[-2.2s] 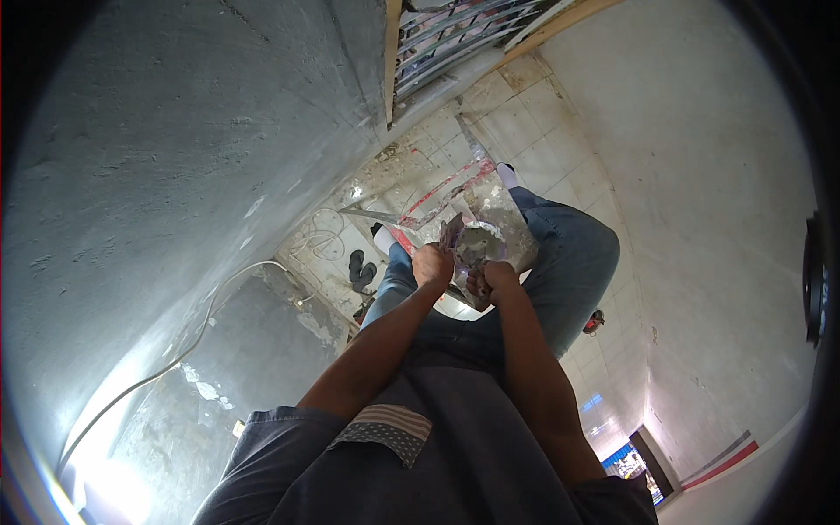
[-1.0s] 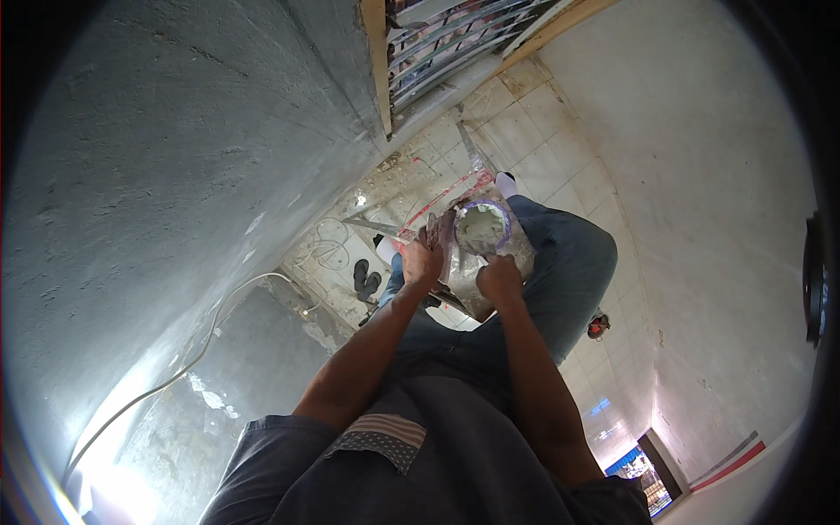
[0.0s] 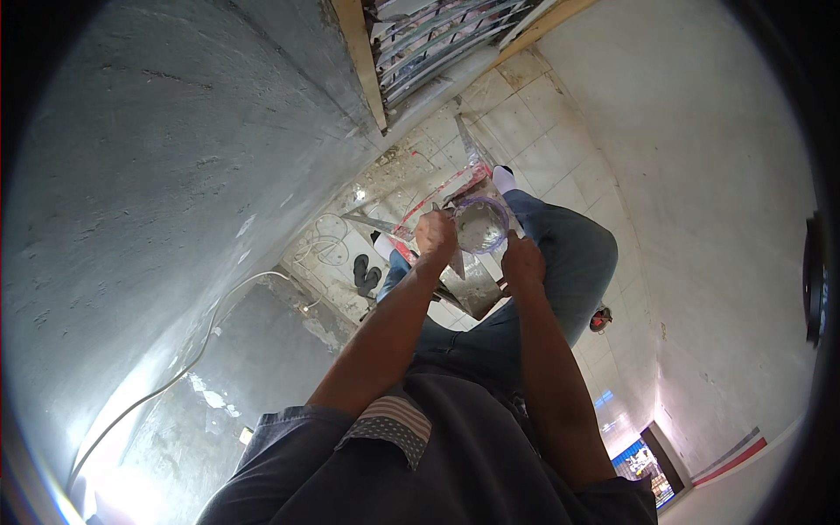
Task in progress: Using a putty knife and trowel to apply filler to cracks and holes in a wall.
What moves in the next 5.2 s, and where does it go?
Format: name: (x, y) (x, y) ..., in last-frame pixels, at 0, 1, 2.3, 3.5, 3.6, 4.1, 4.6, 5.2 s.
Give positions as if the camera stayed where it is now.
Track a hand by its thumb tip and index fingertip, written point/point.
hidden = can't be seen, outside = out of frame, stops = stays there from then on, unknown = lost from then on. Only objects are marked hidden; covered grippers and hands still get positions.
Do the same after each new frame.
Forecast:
narrow metal putty knife with wooden handle: (514, 230) (469, 267) (523, 209) (540, 265) (530, 266) (498, 246) (500, 256) hidden
wide reddish plaster-stained scraper: (450, 243) (448, 234) (419, 205) (325, 154) (335, 155) (378, 187) (348, 194) (305, 230)
left hand: (454, 221)/(446, 221) (454, 222)/(446, 221) (374, 187)/(337, 128) (275, 174)/(273, 155) (277, 179)/(275, 161) (349, 247)/(331, 218) (307, 260)/(317, 239) (280, 240)/(270, 219)
right hand: (514, 249)/(511, 237) (472, 262)/(471, 260) (526, 240)/(517, 225) (580, 318)/(560, 267) (564, 319)/(548, 265) (544, 297)/(513, 247) (577, 311)/(532, 254) unknown

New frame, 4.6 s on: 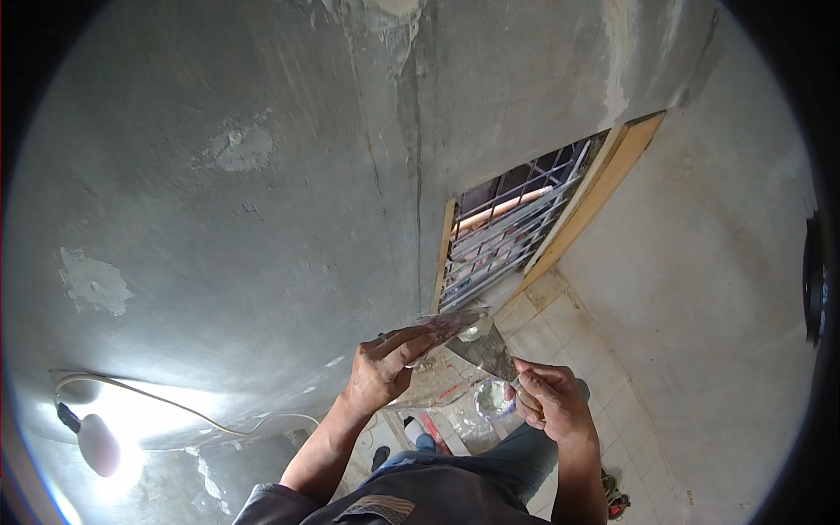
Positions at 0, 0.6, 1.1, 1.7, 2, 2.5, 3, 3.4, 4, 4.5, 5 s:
narrow metal putty knife with wooden handle: (493, 357) (555, 14) hidden hidden hidden outside hidden hidden (470, 159) (432, 321) (479, 323)
wide reddish plaster-stained scraper: (440, 328) (399, 357) (369, 359) (366, 364) (370, 366) (375, 366) (376, 368) (382, 367) (379, 349) (386, 347) (391, 347)
left hand: (410, 357)/(428, 337) (385, 357)/(380, 347) (358, 363)/(353, 355) (356, 365)/(351, 359) (360, 367)/(355, 361) (364, 367)/(360, 361) (364, 366)/(360, 361) (371, 365)/(368, 359) (358, 345)/(357, 339) (354, 328)/(359, 322) (366, 331)/(367, 327)
right hand: (527, 374)/(509, 361) (595, 85)/(558, 48) outside unknown

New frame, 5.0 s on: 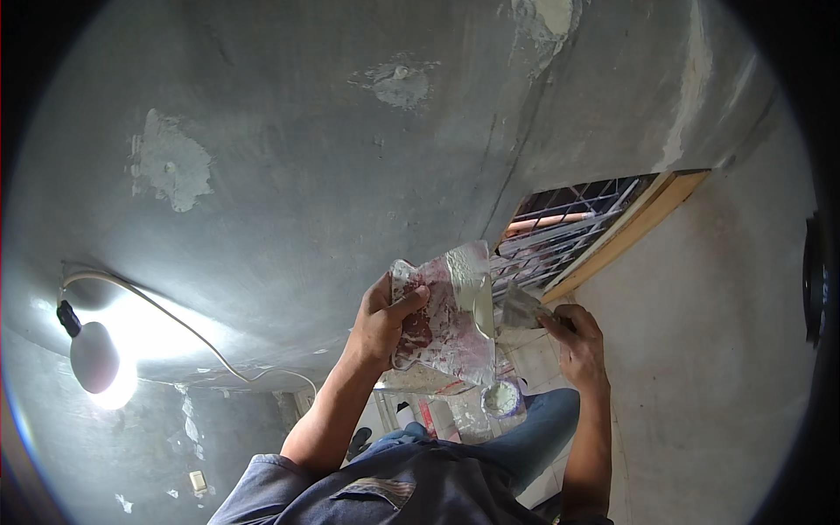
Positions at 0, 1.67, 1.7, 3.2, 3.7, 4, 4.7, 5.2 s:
narrow metal putty knife with wooden handle: (522, 311) (640, 78) (649, 53) hidden outside hidden hidden (570, 21)
wide reddish plaster-stained scraper: (446, 312) (406, 322) (408, 321) (391, 321) (394, 323) (399, 333) (403, 330) (402, 326)
left hand: (428, 292)/(426, 290) (388, 322)/(388, 317) (389, 322)/(388, 317) (382, 321)/(378, 318) (383, 323)/(380, 320) (387, 328)/(383, 325) (389, 322)/(384, 320) (387, 321)/(382, 317)
right hand: (557, 332)/(543, 315) (634, 148)/(620, 112) (635, 113)/(627, 80) unknown

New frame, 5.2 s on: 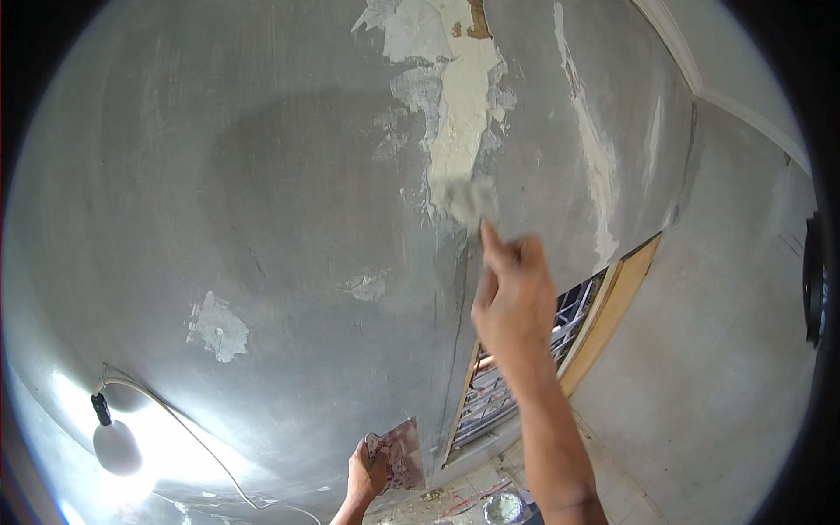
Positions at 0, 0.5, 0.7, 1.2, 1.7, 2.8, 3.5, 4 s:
narrow metal putty knife with wooden handle: (475, 207) (450, 252) (467, 171) (446, 215) (532, 77) (475, 348) (470, 450) (523, 432)
wide reddish plaster-stained scraper: (398, 454) (401, 457) (399, 456) (400, 457) (404, 458) (418, 448) (437, 449) (432, 438)
left hand: (384, 451)/(380, 448) (386, 452)/(382, 450) (384, 452)/(382, 451) (386, 453)/(384, 450) (390, 453)/(388, 453) (398, 445)/(398, 441) (420, 442)/(426, 435) (413, 434)/(414, 425)
right hand: (490, 263)/(488, 223) (468, 296)/(458, 259) (493, 240)/(477, 195) (472, 266)/(460, 229) (555, 118)/(545, 94) (494, 372)/(488, 350) (503, 458)/(478, 448) (534, 455)/(526, 449)

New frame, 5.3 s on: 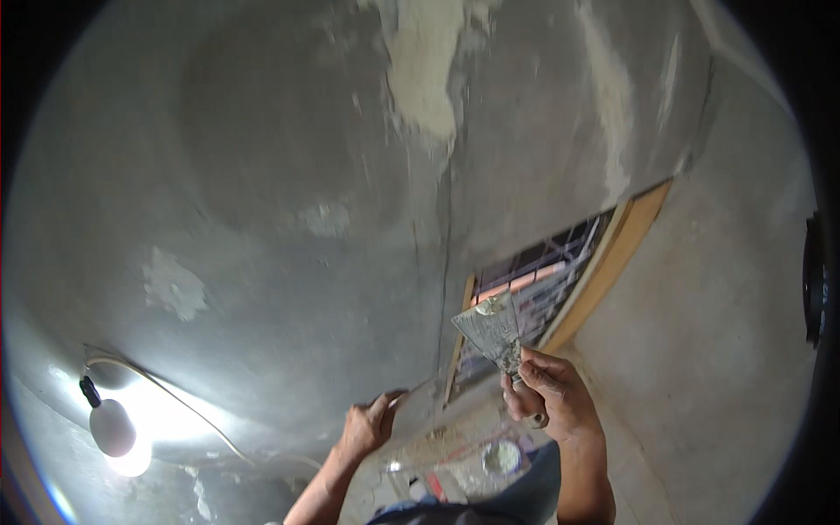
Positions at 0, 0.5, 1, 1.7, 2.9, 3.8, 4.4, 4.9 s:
narrow metal putty knife with wooden handle: (499, 339) (483, 16) outside outside (413, 19) outside (497, 4) (452, 188)
wide reddish plaster-stained scraper: (412, 402) (402, 396) (390, 397) (391, 400) (398, 393) stops
left hand: (390, 408)/(399, 393) (385, 410)/(382, 393) (376, 408)/(372, 395) (377, 407)/(373, 396) (384, 400)/(381, 385) stops
right hand: (523, 366)/(501, 362) (486, 83)/(485, 45) (445, 58)/outside (483, 25)/outside (494, 34)/(458, 19) (520, 25)/outside (544, 74)/(508, 25) (484, 230)/(468, 184)

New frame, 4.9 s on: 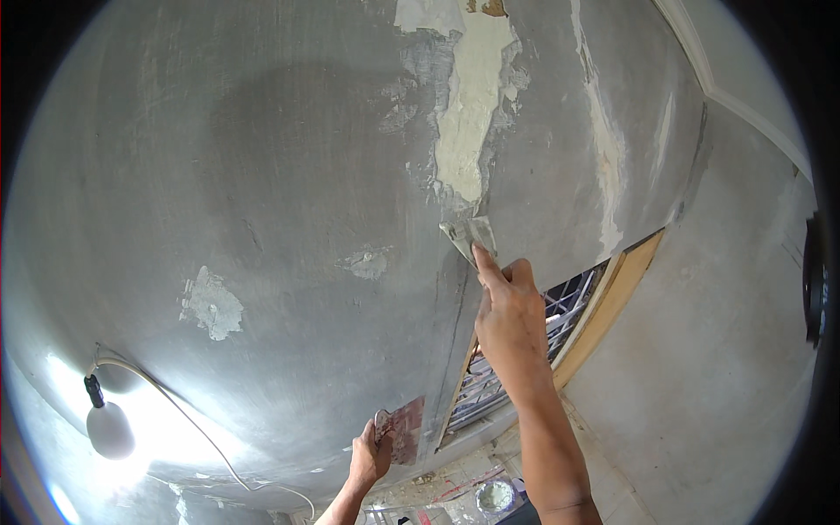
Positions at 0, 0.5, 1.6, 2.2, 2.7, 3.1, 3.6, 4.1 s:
narrow metal putty knife with wooden handle: (474, 240) (509, 178) (467, 392) (485, 420) (465, 443) (468, 422) (534, 189) (520, 29)
wide reddish plaster-stained scraper: (402, 430) (401, 432) (423, 416) (409, 417) (411, 393) (421, 421) (399, 424) (386, 423)
left hand: (390, 435)/(385, 425) (387, 438)/(382, 427) (399, 408)/(404, 402) (389, 409)/(394, 401) (394, 404)/(387, 389) (409, 429)/(409, 418) (382, 435)/(380, 423) (374, 432)/(372, 423)
right hand: (499, 278)/(488, 238) (518, 230)/(512, 193) (482, 413)/(467, 395) (511, 432)/(489, 420) (485, 448)/(469, 458) (492, 428)/(474, 434) (552, 214)/(530, 202) (541, 75)/(532, 38)

